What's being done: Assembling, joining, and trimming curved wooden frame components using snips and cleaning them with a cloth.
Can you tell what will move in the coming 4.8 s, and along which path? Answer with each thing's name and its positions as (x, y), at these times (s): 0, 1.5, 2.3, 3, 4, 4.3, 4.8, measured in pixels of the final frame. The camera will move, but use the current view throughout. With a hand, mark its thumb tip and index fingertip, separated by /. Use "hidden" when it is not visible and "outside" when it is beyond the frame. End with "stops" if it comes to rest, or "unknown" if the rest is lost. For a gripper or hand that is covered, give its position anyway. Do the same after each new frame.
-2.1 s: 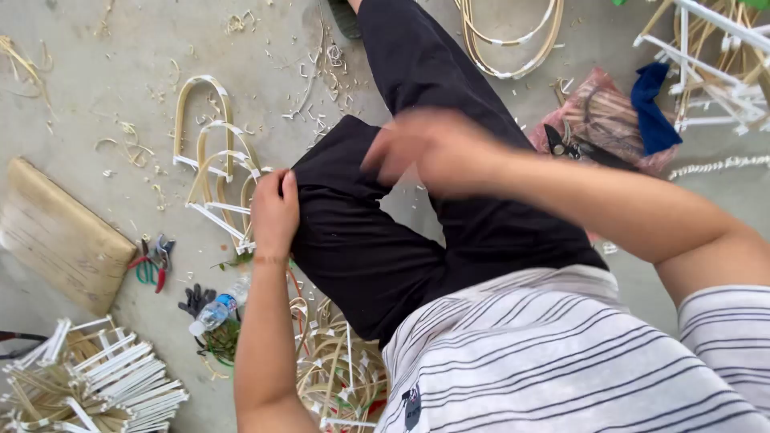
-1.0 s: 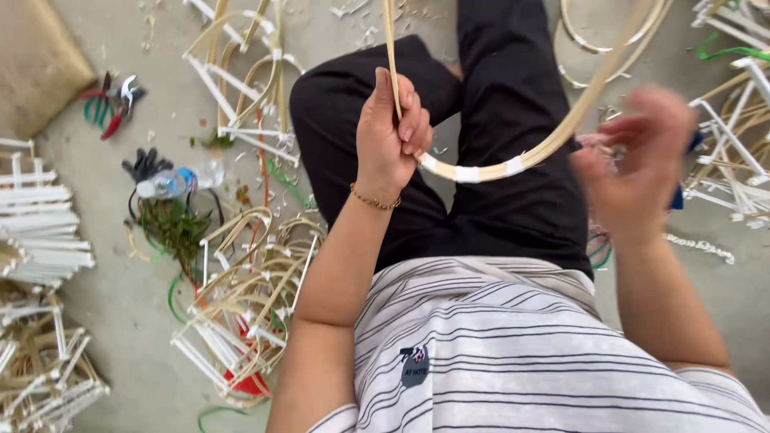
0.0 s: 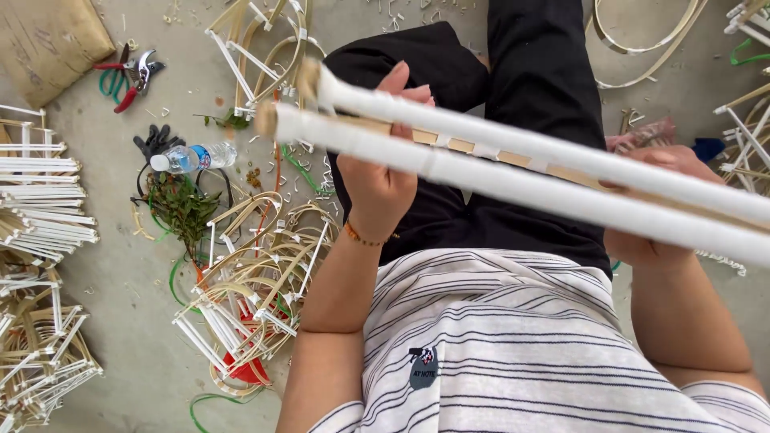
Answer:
U-shaped bamboo frame with white crossbars: (517, 156) (565, 56) (575, 57) (556, 88) (515, 122) (501, 126) (569, 30)
blue cloth: (707, 150) (601, 123) outside (520, 52) (503, 71) (482, 81) (540, 77)
left hand: (404, 116)/(403, 82) (511, 135)/(517, 128) (487, 156)/(505, 134) (480, 146)/(493, 138) (477, 147)/(487, 112) (475, 145)/(484, 110) (423, 98)/(462, 88)
right hand: (630, 201)/(642, 165) (581, 134)/(591, 112) (593, 8)/outside (516, 79)/(524, 65) (491, 100)/(495, 76) (485, 104)/(496, 93) (558, 38)/(556, 46)

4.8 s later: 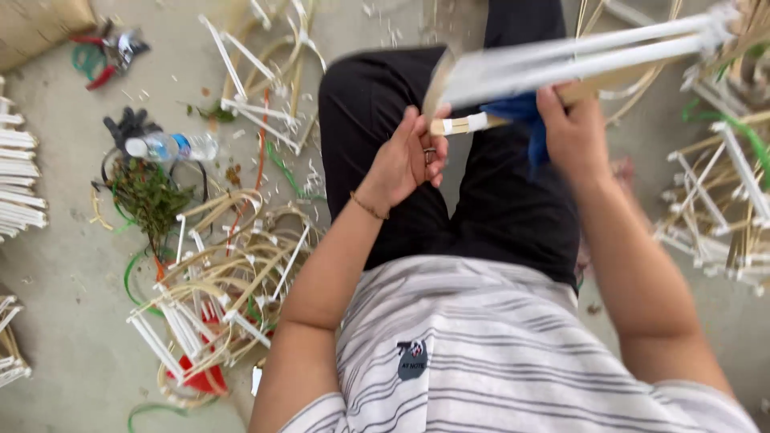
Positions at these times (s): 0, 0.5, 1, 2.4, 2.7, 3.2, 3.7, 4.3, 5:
U-shaped bamboo frame with white crossbars: (553, 84) (492, 115) (505, 105) (468, 155) (413, 175) (423, 197) (435, 240) (447, 228) (453, 125)
blue cloth: (523, 120) (467, 217) (473, 164) (644, 210) stops
red-handled pruning snips: hidden hidden hidden (561, 211) (560, 207) (650, 211) (558, 195) (616, 146) (587, 192)
left hand: (420, 120)/(454, 119) (404, 84)/(378, 48) (471, 170)/(480, 131) (447, 147)/(456, 94) (452, 119)/(458, 87) (490, 119)/(499, 117) (497, 138)/(509, 124) (521, 203)/(537, 174) (388, 64)/(384, 47)
right hand: (540, 91)/(538, 97) (485, 207)/(479, 185) (486, 140)/(492, 119) (541, 223)/(580, 228) (544, 236)/(581, 225) (605, 247)/(608, 229) (547, 252)/(545, 225) (539, 197)/(548, 167) (569, 213)/(592, 215)

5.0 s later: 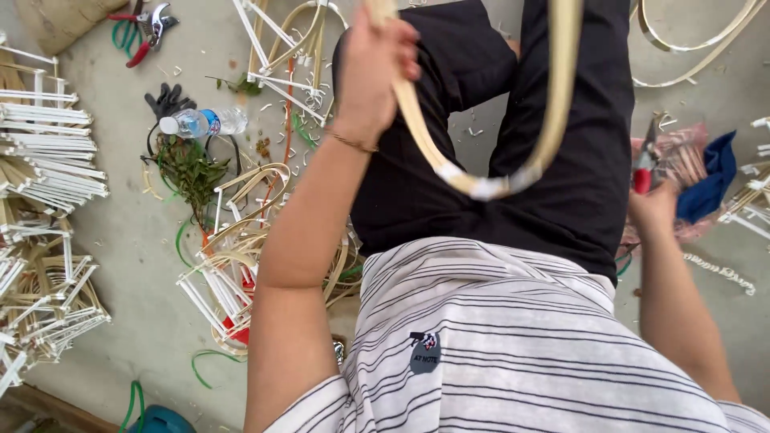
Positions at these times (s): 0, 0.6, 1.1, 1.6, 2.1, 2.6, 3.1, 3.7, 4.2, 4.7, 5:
U-shaped bamboo frame with white crossbars: (481, 84) outside stops
U-shaped bamboo frame with white crossbars: (686, 22) (686, 22) (686, 22) outside outside (541, 104) (510, 135) (518, 138) (509, 133) (538, 98) (404, 125)
blue cloth: (710, 178) (722, 157) (674, 152) stops
left hand: (394, 19)/outside (392, 33)/outside (408, 41)/(391, 5) (407, 55)/(387, 24) (475, 16)/outside (427, 73)/(447, 101) (404, 116)/(417, 142) (441, 97)/(434, 54) (442, 85)/(439, 58) (436, 17)/outside (451, 36)/outside
right hand: (625, 183)/(654, 185) (698, 169)/(713, 167) (695, 192)/(691, 193) (633, 73)/(678, 32) (628, 94)/(632, 86) (599, 107)/(626, 61) (611, 124)/(621, 90) (591, 120)/(598, 100) (585, 137)/(580, 111) (567, 170)/(582, 137) (642, 200)/(670, 192)

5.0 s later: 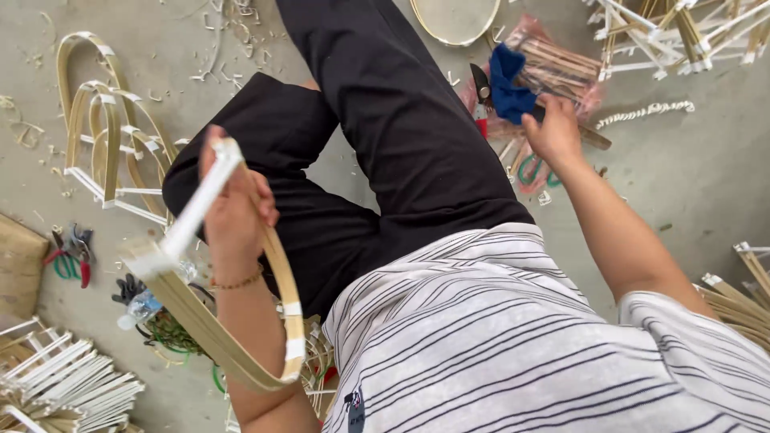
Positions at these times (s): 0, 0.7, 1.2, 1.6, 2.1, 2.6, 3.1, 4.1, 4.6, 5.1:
U-shaped bamboo frame with white crossbars: (223, 271) (311, 267) (368, 283) (395, 298) (399, 305) (392, 293) (403, 289) (373, 238) (365, 276) (381, 286)
red-handled pruning snips: (481, 99) (481, 99) (512, 101) (434, 181) (406, 223) (400, 214) (396, 217) (353, 121) (390, 196) (390, 225)
left hand: (224, 163)/(208, 131) (333, 165)/(346, 170) (350, 179)/(365, 177) (365, 190)/(371, 162) (367, 205)/(374, 172) (362, 197)/(372, 171) (377, 196)/(390, 178) (269, 248)/(265, 205) (337, 190)/(348, 180) (348, 197)/(355, 191)
right hand: (524, 117)/(540, 95) (505, 107)/(533, 76) (529, 125)/(547, 98) (491, 206)/(481, 180) (474, 219)/(464, 192) (478, 231)/(438, 170) (459, 229)/(425, 169) (374, 175)/(360, 141) (456, 199)/(436, 162) (456, 221)/(436, 190)

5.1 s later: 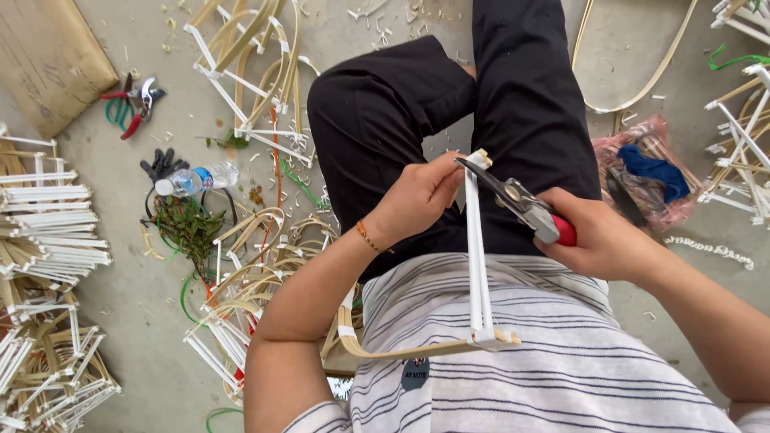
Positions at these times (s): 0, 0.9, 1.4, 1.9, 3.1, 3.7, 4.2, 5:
U-shaped bamboo frame with white crossbars: (433, 271) (420, 263) (425, 251) (383, 134) (615, 129) (560, 116) (512, 148) (510, 159)
red-handled pruning snips: (527, 207) (536, 205) (518, 192) (613, 149) hidden hidden hidden hidden
left hand: (466, 172)/(472, 172) (465, 174)/(484, 163) (468, 174)/(483, 166) (396, 44)/(402, 19) (431, 136)/(437, 93) (476, 145)/(465, 92) (486, 181)/(476, 179) (500, 185)/(483, 187)
right hand: (538, 245)/(534, 210) (542, 255)/(526, 180) (523, 226)/(519, 187) (598, 179)/(626, 163) (596, 149)/(598, 144) (598, 128)/(598, 110) (530, 181)/(528, 158) (526, 188)/(519, 187)

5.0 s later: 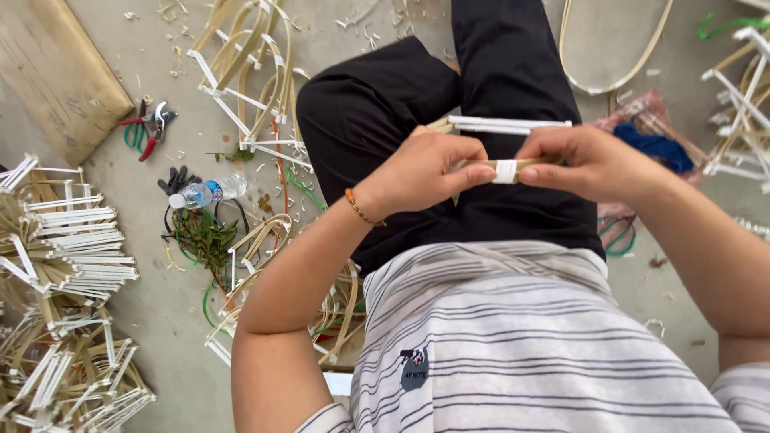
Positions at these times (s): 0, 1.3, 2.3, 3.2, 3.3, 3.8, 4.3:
U-shaped bamboo frame with white crossbars: (505, 147) (520, 69) (479, 124) (432, 102) (438, 99) (501, 75) (487, 76)
blue cloth: (656, 147) (671, 106) (461, 128) (459, 110) (457, 116) (473, 90) (482, 21)
left hand: (493, 175)/(477, 178) (485, 125)/(473, 133) (441, 163)/(454, 141) (432, 165)/(450, 137) (433, 159)/(451, 136) (435, 153)/(438, 114) (435, 158)/(448, 122)
right hand: (525, 175)/(519, 174) (687, 106)/(690, 94) (483, 121)/(479, 81) (467, 99)/(464, 80) (459, 102)/(456, 84) (479, 95)/(481, 63) (473, 45)/(507, 8)

